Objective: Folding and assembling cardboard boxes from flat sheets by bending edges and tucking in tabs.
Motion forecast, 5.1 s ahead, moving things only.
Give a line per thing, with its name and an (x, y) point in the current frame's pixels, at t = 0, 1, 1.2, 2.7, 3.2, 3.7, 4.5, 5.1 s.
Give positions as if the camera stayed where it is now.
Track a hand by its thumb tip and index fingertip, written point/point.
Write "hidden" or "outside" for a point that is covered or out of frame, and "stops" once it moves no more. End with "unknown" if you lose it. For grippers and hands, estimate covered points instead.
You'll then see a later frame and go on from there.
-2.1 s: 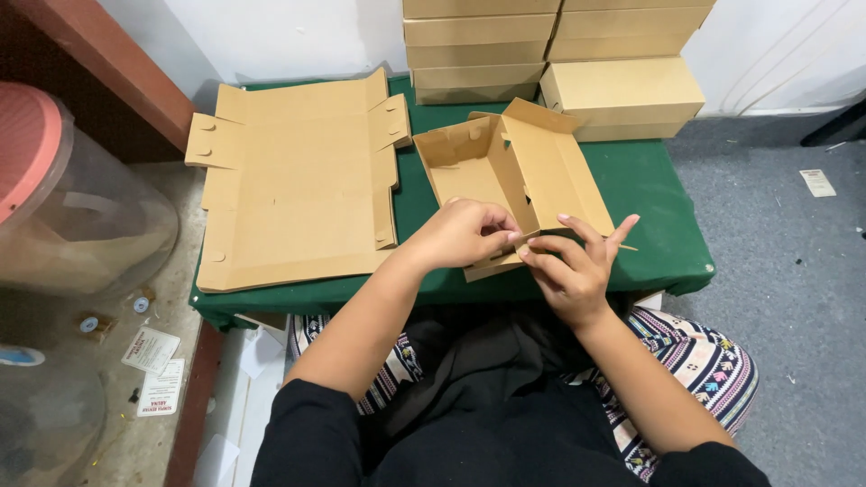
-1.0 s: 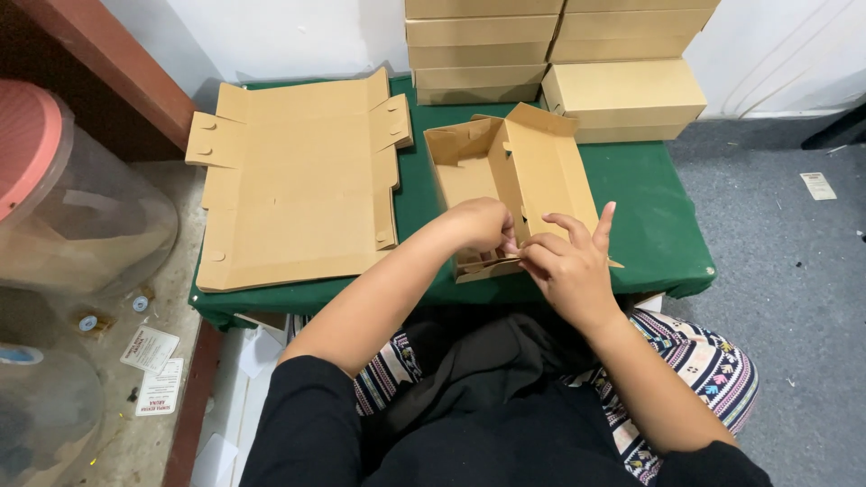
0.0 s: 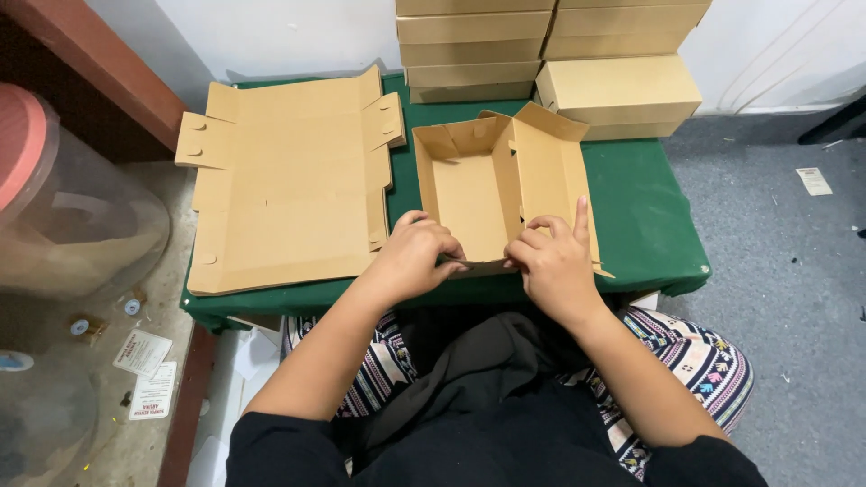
open brown cardboard box with hinged lid: (505, 187) (515, 183) (518, 182) (505, 169) (504, 164) (507, 159) (507, 142) (504, 130)
left hand: (460, 271)/(459, 263) (473, 269)/(473, 236) (519, 275)/(523, 233) (559, 238)/(564, 212) (560, 227)/(567, 217) (558, 230)/(558, 216) (566, 228)/(560, 220) (562, 205)/(563, 194)
right hand: (502, 252)/(512, 257) (609, 242)/(613, 236) (598, 249)/(619, 230) (576, 238)/(589, 226) (570, 235)/(592, 229) (585, 228)/(622, 219) (576, 216)/(598, 214) (561, 215)/(575, 217)

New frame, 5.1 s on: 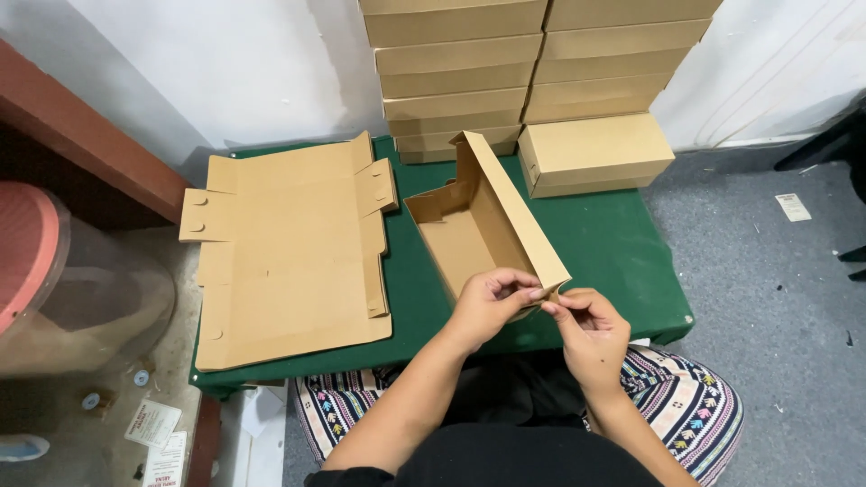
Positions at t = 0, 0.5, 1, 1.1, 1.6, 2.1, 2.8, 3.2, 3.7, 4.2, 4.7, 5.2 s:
open brown cardboard box with hinged lid: (484, 227) (509, 219) (483, 241) (495, 244) (528, 228) (515, 249) (427, 212) (431, 212) (439, 220) (441, 224) (447, 231) (444, 236)
left hand: (542, 292)/(543, 280) (529, 297)/(532, 301) (538, 295)/(538, 272) (531, 290)/(535, 267) (413, 258)/(389, 227) (441, 315)/(431, 265) (452, 326)/(447, 281) (459, 303)/(462, 267) (477, 289)/(474, 285) (497, 287)/(502, 269) (516, 294)/(521, 287) (505, 294)/(515, 292)
right hand: (542, 303)/(555, 304) (541, 309)/(565, 271) (533, 312)/(555, 277) (551, 292)/(576, 265) (610, 134)/(607, 113) (621, 271)/(646, 257) (559, 163)/(621, 100) (488, 294)/(484, 270) (512, 283)/(521, 278) (509, 297)/(505, 289) (522, 304)/(518, 305) (520, 314)/(518, 318)

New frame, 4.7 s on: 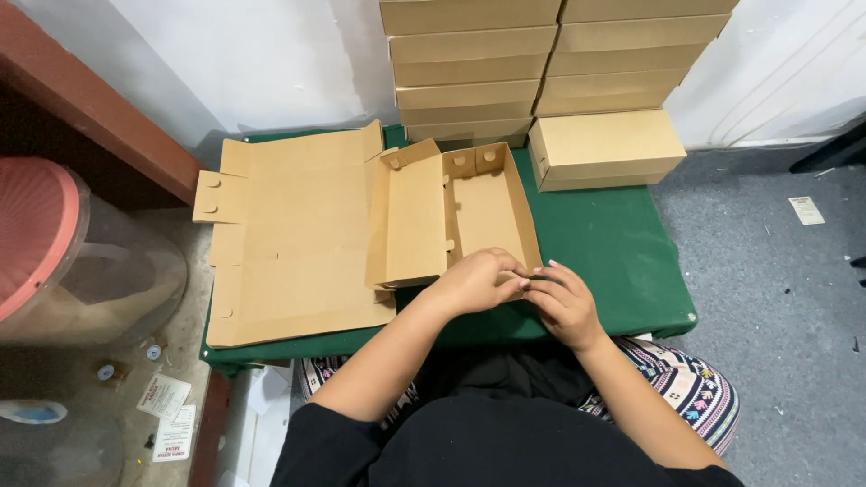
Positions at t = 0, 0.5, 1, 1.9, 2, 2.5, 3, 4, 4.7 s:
open brown cardboard box with hinged lid: (453, 219) (451, 224) (446, 228) (449, 230) (449, 230) (447, 232) (449, 223) (439, 230) (447, 242)
left hand: (520, 284)/(524, 278) (509, 283)/(519, 282) (509, 286)/(515, 282) (510, 283)/(509, 282) (511, 282)/(510, 280) (514, 290)/(511, 289) (517, 272)/(516, 272) (512, 243)/(517, 243) (524, 287)/(514, 283)
right hand: (525, 294)/(521, 295) (522, 303)/(520, 307) (516, 298)/(514, 298) (518, 307)/(520, 304) (520, 309)/(520, 305) (522, 305)/(517, 309) (527, 290)/(521, 292) (526, 254)/(522, 258) (518, 293)/(521, 289)

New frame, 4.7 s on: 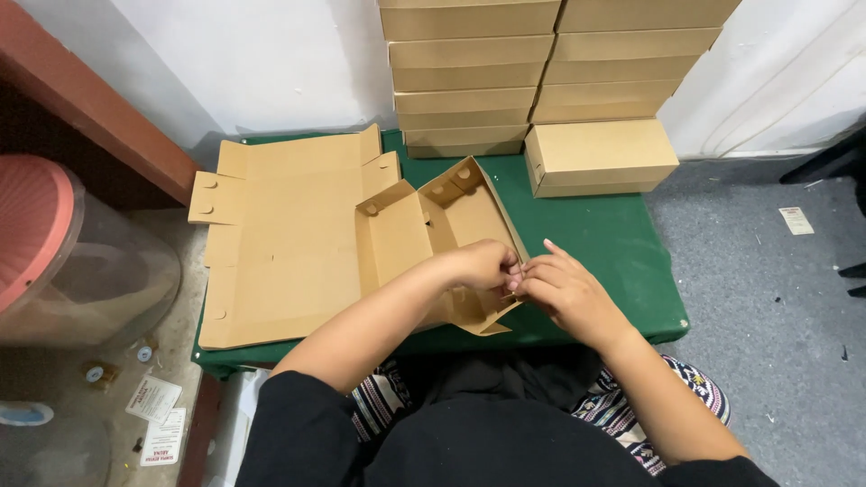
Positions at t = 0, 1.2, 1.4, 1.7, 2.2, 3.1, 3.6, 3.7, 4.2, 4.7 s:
open brown cardboard box with hinged lid: (444, 243) (463, 243) (464, 241) stops
left hand: (519, 290)/(509, 285) (475, 335)/(475, 315) (477, 322)/(474, 313) (473, 298)/(468, 293) (462, 272)/(458, 271) (509, 293)/(505, 296) (509, 297)/(506, 301) (509, 299)/(505, 303) (505, 301)/(500, 305) (502, 301)/(497, 302)
right hand: (514, 294)/(517, 290) (522, 308)/(511, 301) (516, 307)/(511, 302) (533, 291)/(527, 295) (548, 285)/(536, 295) (512, 309)/(505, 312) (508, 314)/(502, 317) (507, 314)/(504, 319) (501, 313)/(501, 318) (499, 316)/(497, 318)

